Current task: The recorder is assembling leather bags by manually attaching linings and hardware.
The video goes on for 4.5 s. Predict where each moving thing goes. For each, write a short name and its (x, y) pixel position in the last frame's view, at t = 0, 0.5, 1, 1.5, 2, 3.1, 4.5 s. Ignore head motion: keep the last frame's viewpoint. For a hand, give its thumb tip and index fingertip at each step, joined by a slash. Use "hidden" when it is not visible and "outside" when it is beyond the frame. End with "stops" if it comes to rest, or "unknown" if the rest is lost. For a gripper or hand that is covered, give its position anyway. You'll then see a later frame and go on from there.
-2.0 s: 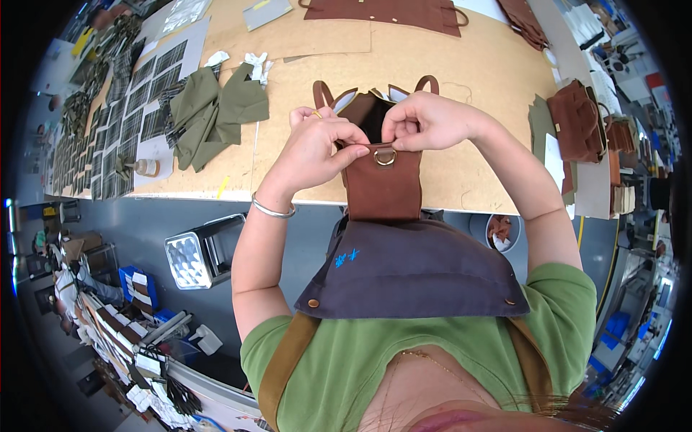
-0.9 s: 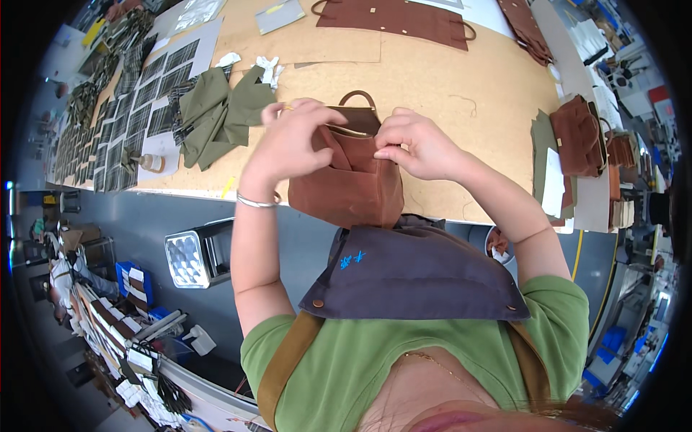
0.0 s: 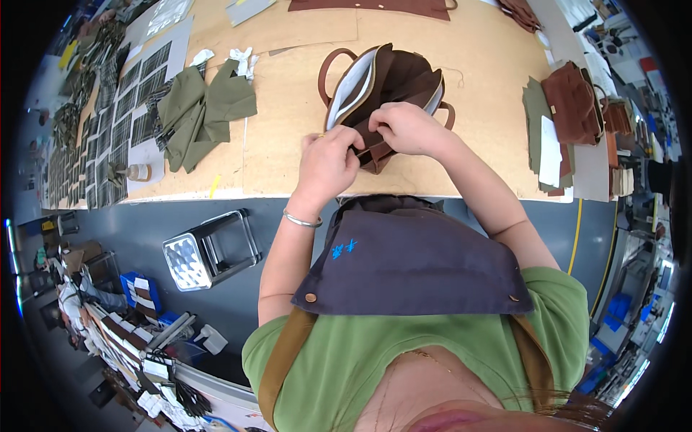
brown leather handbag: (385, 106) (384, 105) (383, 104) (388, 105) (386, 102) (367, 149) (371, 151)
left hand: (349, 158)/(358, 149) (364, 158)/(361, 147) (354, 153)/(348, 141) (356, 120)/(351, 107) (376, 158)/(373, 153) (374, 147)/(367, 143) (373, 142)/(365, 143)
right hand: (387, 130)/(379, 126) (387, 150)/(381, 136) (387, 125)/(381, 123) (391, 129)/(389, 121) (384, 123)/(379, 125) (394, 125)/(378, 126) (400, 127)/(391, 133)

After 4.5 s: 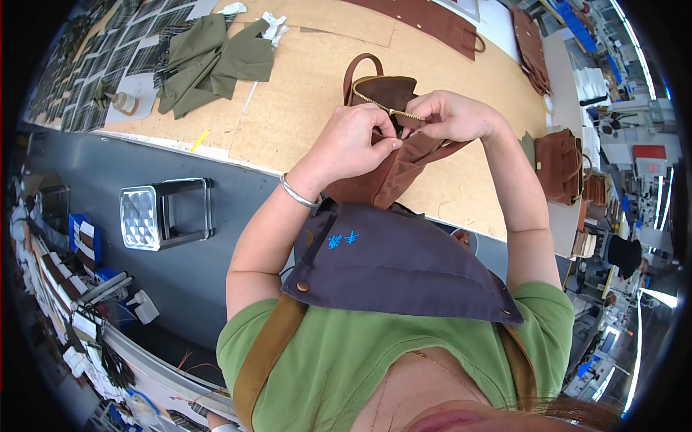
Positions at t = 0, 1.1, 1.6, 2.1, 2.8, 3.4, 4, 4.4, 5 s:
left hand: (392, 141)/(385, 139) (396, 139)/(385, 136) (398, 141)/(392, 134) (399, 131)/(397, 124) (405, 112)/(400, 109) (399, 116)/(398, 113) (399, 119)/(395, 114) (400, 128)/(397, 115) (414, 134)/(405, 131)
right hand: (421, 135)/(411, 138) (411, 143)/(407, 139) (410, 144)/(409, 136) (417, 128)/(416, 115) (422, 126)/(428, 116) (415, 121)/(421, 116) (414, 123)/(423, 119) (425, 124)/(426, 103) (426, 123)/(428, 105)

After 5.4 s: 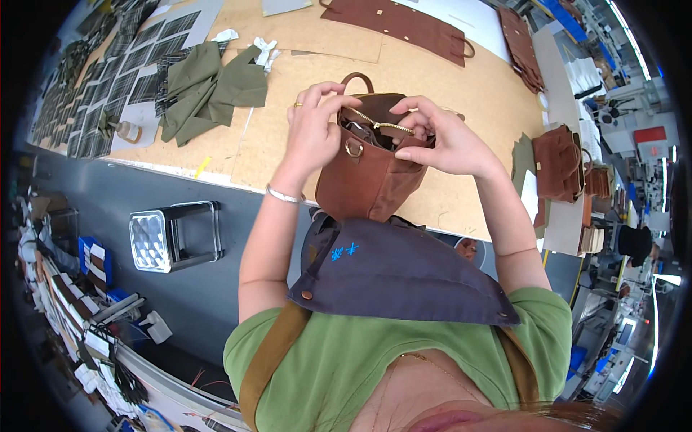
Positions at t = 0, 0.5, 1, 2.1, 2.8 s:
brown leather handbag: (373, 157) (356, 127) stops
left hand: (346, 126)/(352, 116) (348, 174)/(352, 171) (365, 167)/(364, 169) (356, 158)/(367, 151) (362, 149)/(371, 141)
right hand: (403, 149)/(399, 123) (420, 143)/(414, 139) (398, 180)/(399, 173) (382, 168)/(387, 157) (377, 175)/(376, 168)

